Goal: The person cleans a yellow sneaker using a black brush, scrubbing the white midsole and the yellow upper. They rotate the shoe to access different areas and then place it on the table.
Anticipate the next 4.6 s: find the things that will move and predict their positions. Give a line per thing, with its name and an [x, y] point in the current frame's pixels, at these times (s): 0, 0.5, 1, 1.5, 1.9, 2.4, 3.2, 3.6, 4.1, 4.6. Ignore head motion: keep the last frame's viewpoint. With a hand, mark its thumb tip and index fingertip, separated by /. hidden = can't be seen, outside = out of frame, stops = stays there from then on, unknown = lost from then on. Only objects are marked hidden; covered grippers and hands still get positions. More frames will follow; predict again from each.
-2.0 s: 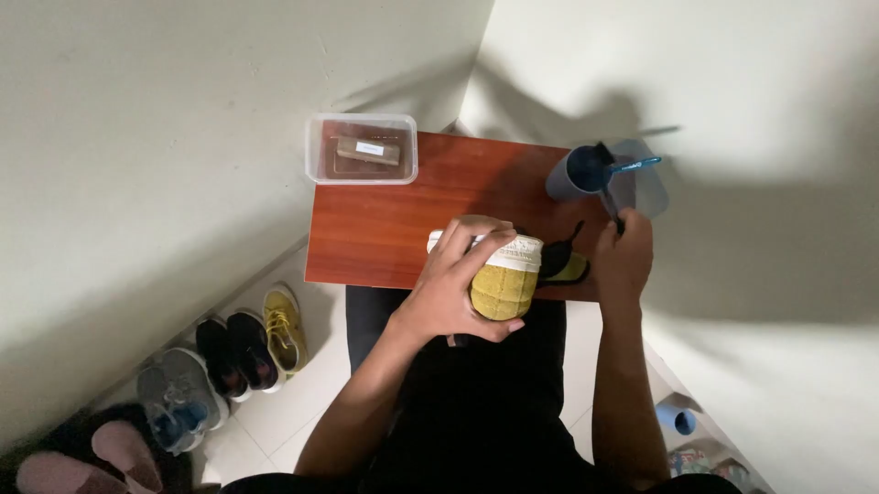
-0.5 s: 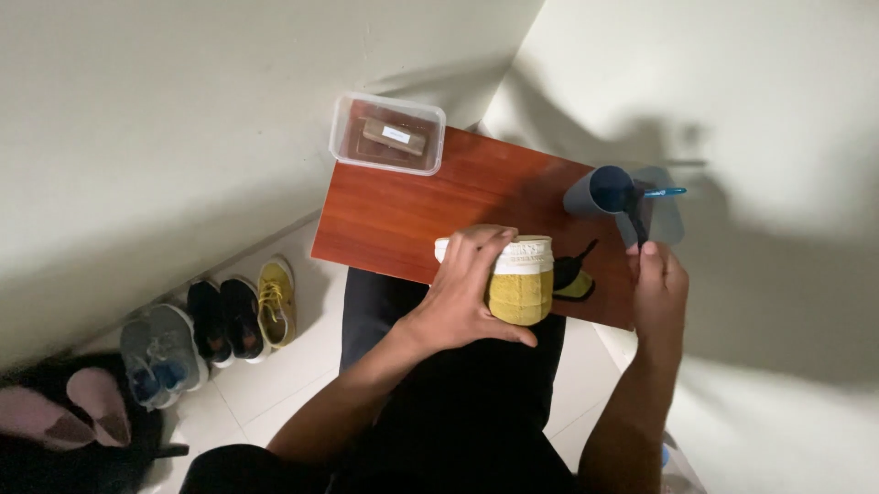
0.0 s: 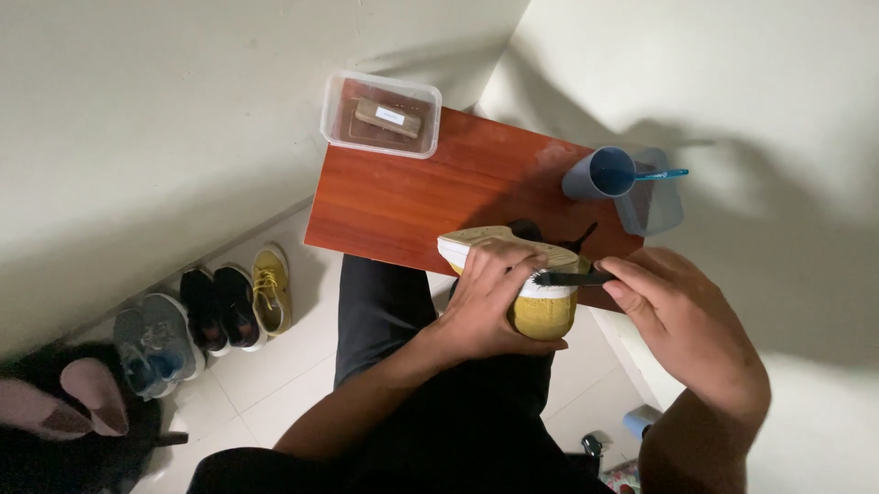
yellow sneaker with white sole: [533, 288] [524, 289] [526, 284] [524, 285] [522, 283] [530, 282] [524, 277] [522, 278] stops
black brush: [607, 277] [623, 281] [634, 276] [611, 284] [606, 282] [609, 284] [606, 280] [622, 281] [608, 270] [603, 267]
left hand: [558, 351]/[546, 258] [548, 349]/[533, 260] [553, 343]/[541, 252] [545, 343]/[535, 254] [544, 343]/[537, 248] [552, 338]/[542, 246] [544, 330]/[533, 238] [546, 332]/[531, 240] [536, 329]/[518, 237] [539, 336]/[526, 241]
right hand: [611, 285]/[603, 263] [582, 282]/[613, 289] [593, 267]/[618, 270] [563, 279]/[595, 283] [558, 276]/[591, 279] [561, 280]/[595, 283] [558, 278]/[593, 279] [577, 277]/[609, 282] [567, 266]/[596, 274] [571, 259]/[591, 271]

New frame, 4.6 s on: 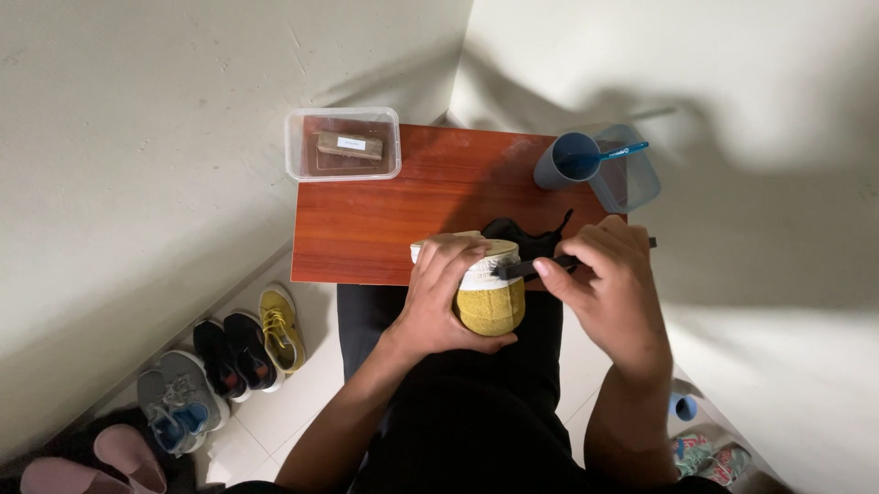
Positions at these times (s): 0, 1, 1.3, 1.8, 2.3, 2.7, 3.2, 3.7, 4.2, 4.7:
black brush: [569, 261] [588, 262] [577, 264] [572, 261] [574, 261] [577, 269] [571, 266] [574, 265] [588, 266] [596, 265]
left hand: [522, 339]/[488, 249] [520, 344]/[488, 257] [521, 346]/[485, 258] [525, 339]/[489, 248] [526, 340]/[489, 247] [533, 347]/[504, 259] [522, 337]/[484, 245] [523, 326]/[485, 235] [538, 329]/[499, 240] [534, 328]/[498, 240]
right hand: [535, 259]/[559, 266] [557, 259]/[578, 267] [544, 260]/[564, 267] [548, 258]/[560, 265] [552, 258]/[564, 261] [544, 266]/[563, 267] [537, 267]/[560, 269] [540, 267]/[566, 267] [551, 267]/[579, 265] [561, 265]/[585, 264]

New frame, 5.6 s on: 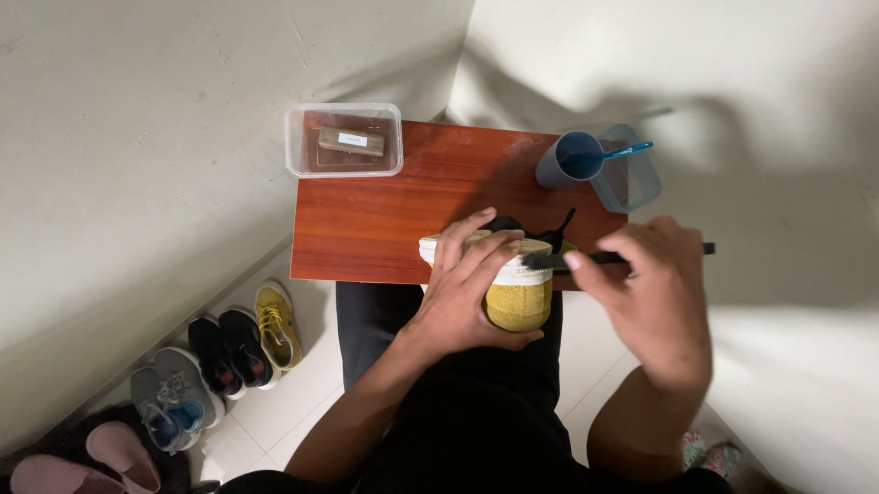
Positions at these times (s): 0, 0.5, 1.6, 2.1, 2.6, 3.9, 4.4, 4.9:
yellow sneaker with white sole: [512, 281] [506, 283] [499, 277] [496, 273] [492, 270] [486, 274] stops
black brush: [610, 257] [620, 258] [575, 252] [584, 255] [607, 260] [588, 256] stops
left hand: [543, 341]/[524, 249] [537, 343]/[518, 249] [533, 331]/[506, 233] [527, 325]/[496, 226] [527, 325]/[493, 225] [523, 329]/[485, 231] [523, 333]/[487, 236] [521, 334]/[491, 237]
right hand: [566, 263]/[597, 256] [586, 260]/[609, 259] [536, 253]/[568, 254] [543, 257]/[574, 259] [563, 261]/[598, 260] [550, 261]/[581, 259] [544, 255]/[572, 260] [553, 257]/[577, 266]

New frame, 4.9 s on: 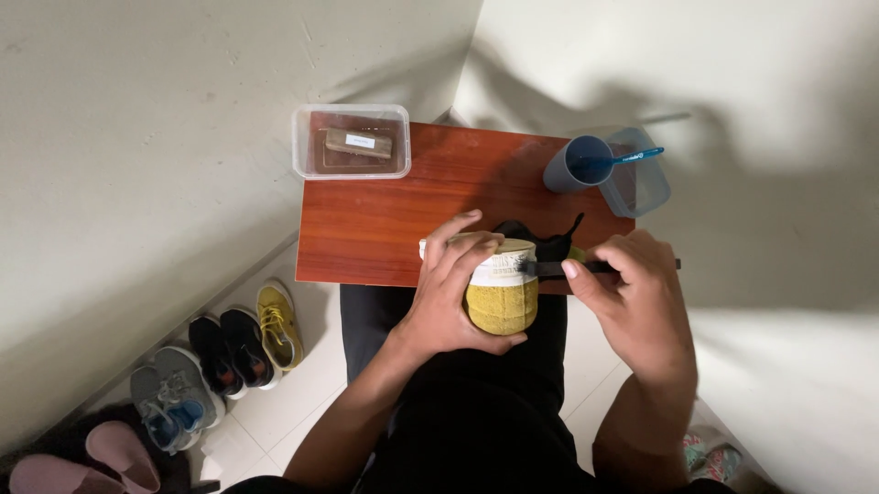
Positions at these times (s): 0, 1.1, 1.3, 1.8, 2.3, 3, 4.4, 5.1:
yellow sneaker with white sole: [497, 284] [496, 281] [495, 282] [497, 285] [496, 283] [498, 280] [518, 273] [506, 271]
black brush: [595, 266] [583, 257] [584, 254] [586, 260] [577, 267] [592, 264] [604, 238] [611, 235]
left hand: [530, 340]/[501, 242] [527, 338]/[497, 237] [526, 341]/[494, 238] [526, 344]/[495, 244] [529, 340]/[496, 239] [528, 338]/[496, 238] [554, 325]/[515, 236] [541, 323]/[495, 232]
right hand: [563, 262]/[587, 271] [556, 251]/[576, 260] [558, 249]/[576, 256] [560, 256]/[575, 261] [549, 265]/[567, 270] [560, 263]/[584, 267] [551, 240]/[593, 247] [562, 240]/[597, 238]

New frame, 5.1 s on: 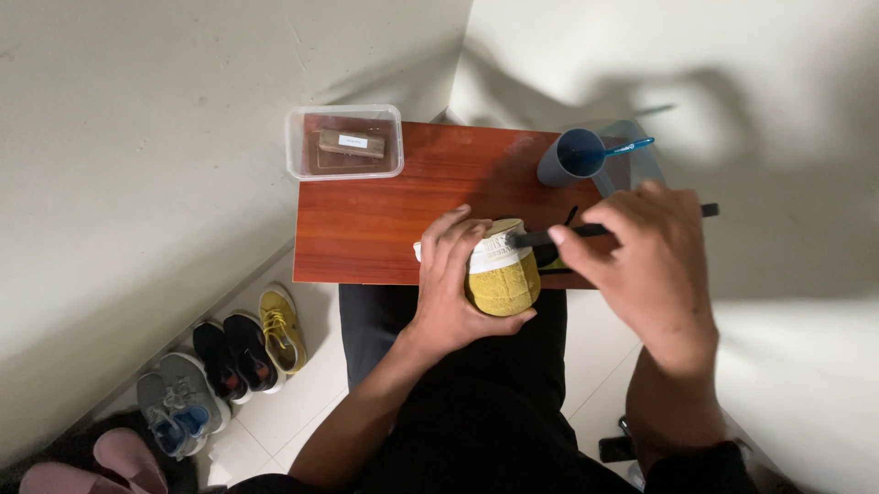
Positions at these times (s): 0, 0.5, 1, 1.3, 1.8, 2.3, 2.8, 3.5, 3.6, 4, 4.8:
yellow sneaker with white sole: [499, 266] [507, 270] [507, 269] [504, 266] [504, 278] [486, 283] [487, 279] [489, 267] [489, 264] [492, 265] [500, 273]
black brush: [602, 228] [606, 233] [601, 239] [607, 247] [609, 259] [586, 257] [581, 242] [575, 237] [581, 233] [593, 245] [589, 243]
left hand: [535, 318]/[487, 228] [541, 323]/[503, 232] [541, 320]/[505, 229] [539, 318]/[499, 228] [538, 328]/[499, 240] [521, 331]/[476, 242] [522, 328]/[484, 234] [522, 317]/[486, 220] [519, 314]/[483, 214] [522, 316]/[485, 218] [534, 324]/[502, 230]
right hand: [553, 234]/[588, 232] [555, 240]/[585, 238] [556, 246]/[587, 246] [563, 255]/[595, 250] [565, 264]/[599, 261] [551, 255]/[577, 260] [549, 237]/[570, 247] [549, 231]/[561, 250] [555, 226]/[564, 251] [563, 237]/[582, 255] [554, 236]/[576, 253]

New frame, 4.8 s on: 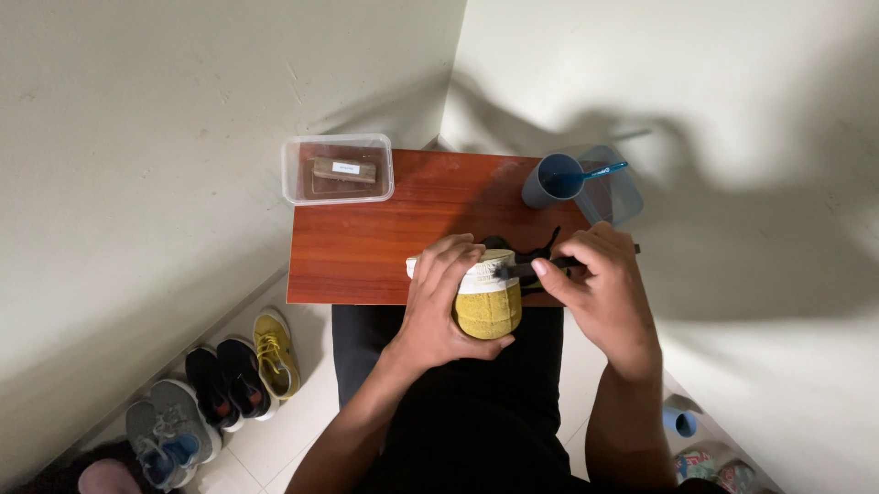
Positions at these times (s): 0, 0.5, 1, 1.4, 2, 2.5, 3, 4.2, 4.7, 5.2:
yellow sneaker with white sole: [483, 292] [480, 290] [476, 289] [484, 290] [479, 288] [482, 290] [479, 284] [479, 275] [470, 270] [471, 260]
black brush: [564, 262] [562, 260] [562, 261] [551, 265] [557, 260] [549, 263] [553, 260] [552, 252] [562, 250] [566, 189]
left hand: [518, 341]/[483, 251] [512, 339]/[479, 249] [507, 338]/[474, 244] [514, 338]/[486, 246] [508, 338]/[478, 246] [512, 339]/[481, 248] [511, 332]/[476, 241] [511, 323]/[473, 232] [495, 317]/[455, 224] [497, 306]/[455, 213]
right hand: [532, 256]/[554, 272] [535, 254]/[550, 272] [534, 260]/[555, 273] [519, 261]/[544, 275] [525, 258]/[549, 272] [516, 259]/[539, 276] [522, 256]/[544, 271] [521, 245]/[545, 264] [549, 241]/[551, 256] [565, 194]/[566, 186]

